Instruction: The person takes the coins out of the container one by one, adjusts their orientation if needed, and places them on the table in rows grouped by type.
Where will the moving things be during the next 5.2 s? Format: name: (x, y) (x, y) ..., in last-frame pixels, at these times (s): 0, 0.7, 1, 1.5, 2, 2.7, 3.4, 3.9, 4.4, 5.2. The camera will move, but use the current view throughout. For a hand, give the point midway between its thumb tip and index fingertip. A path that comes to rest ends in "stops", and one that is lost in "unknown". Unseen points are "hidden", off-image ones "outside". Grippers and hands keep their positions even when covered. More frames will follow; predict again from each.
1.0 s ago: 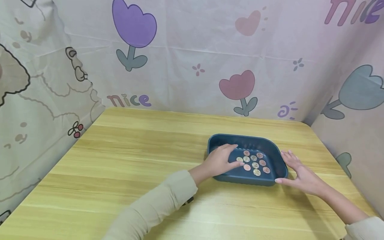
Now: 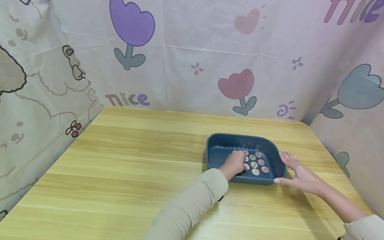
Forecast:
copper coin: (247, 167) (246, 168) (245, 169) (245, 162) (225, 147) (193, 148) (191, 152) stops
left hand: (244, 169) (244, 170) (242, 168) (240, 163) (220, 147) (186, 151) (185, 154) (195, 140) (218, 139) (237, 157)

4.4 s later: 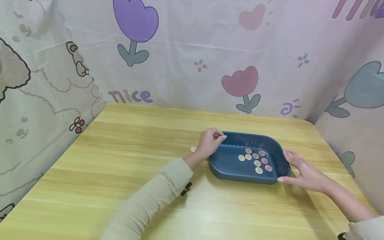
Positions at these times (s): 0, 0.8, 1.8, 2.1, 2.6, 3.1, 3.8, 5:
gold coin: (242, 157) (242, 157) (240, 159) (240, 157) (234, 150) (217, 146) (192, 161) (191, 163)
left hand: (222, 137) (240, 155) (238, 159) (236, 156) (229, 150) (211, 146) (186, 162) (184, 162)

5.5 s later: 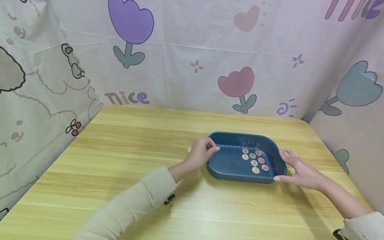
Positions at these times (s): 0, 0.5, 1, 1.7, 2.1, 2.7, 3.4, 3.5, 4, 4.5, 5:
gold coin: (256, 170) (256, 170) (256, 170) (255, 171) (254, 166) (245, 155) (205, 148) (198, 151) (177, 162) stops
left hand: (215, 151) (245, 161) (255, 168) (250, 171) (248, 162) (239, 155) (199, 149) (192, 151) (170, 164) (168, 165) (181, 152)

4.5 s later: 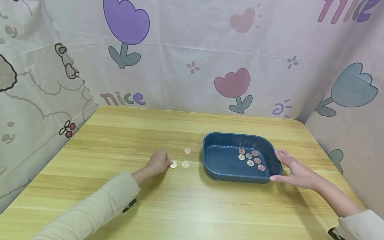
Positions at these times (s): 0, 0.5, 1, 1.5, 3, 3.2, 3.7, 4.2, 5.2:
gold coin: (250, 163) (250, 163) (250, 163) (250, 163) (250, 165) (249, 163) (245, 160) (237, 155) (184, 154)
left hand: (164, 166) (177, 153) (214, 148) (243, 155) (247, 163) (246, 162) (239, 160) (232, 155) (178, 156)

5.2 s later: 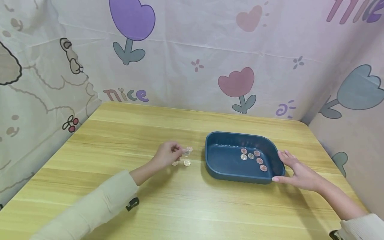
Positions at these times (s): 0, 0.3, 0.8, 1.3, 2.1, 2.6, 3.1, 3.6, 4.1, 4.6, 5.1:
gold coin: (186, 152) (170, 156) (162, 160) stops
gold coin: (244, 157) (244, 157) (244, 157) (244, 157) (244, 157) (244, 157) (244, 157) (246, 158) (245, 159) (246, 155) (234, 153)
left hand: (180, 154) (164, 158) (153, 163) (158, 157) (223, 152) (242, 154) (243, 156) (242, 157) (241, 157) (242, 155) (228, 153)

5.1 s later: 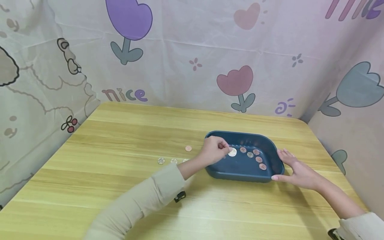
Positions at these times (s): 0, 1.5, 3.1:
gold coin: (232, 152) (150, 159) (150, 160)
left hand: (227, 152) (143, 160) (200, 155)

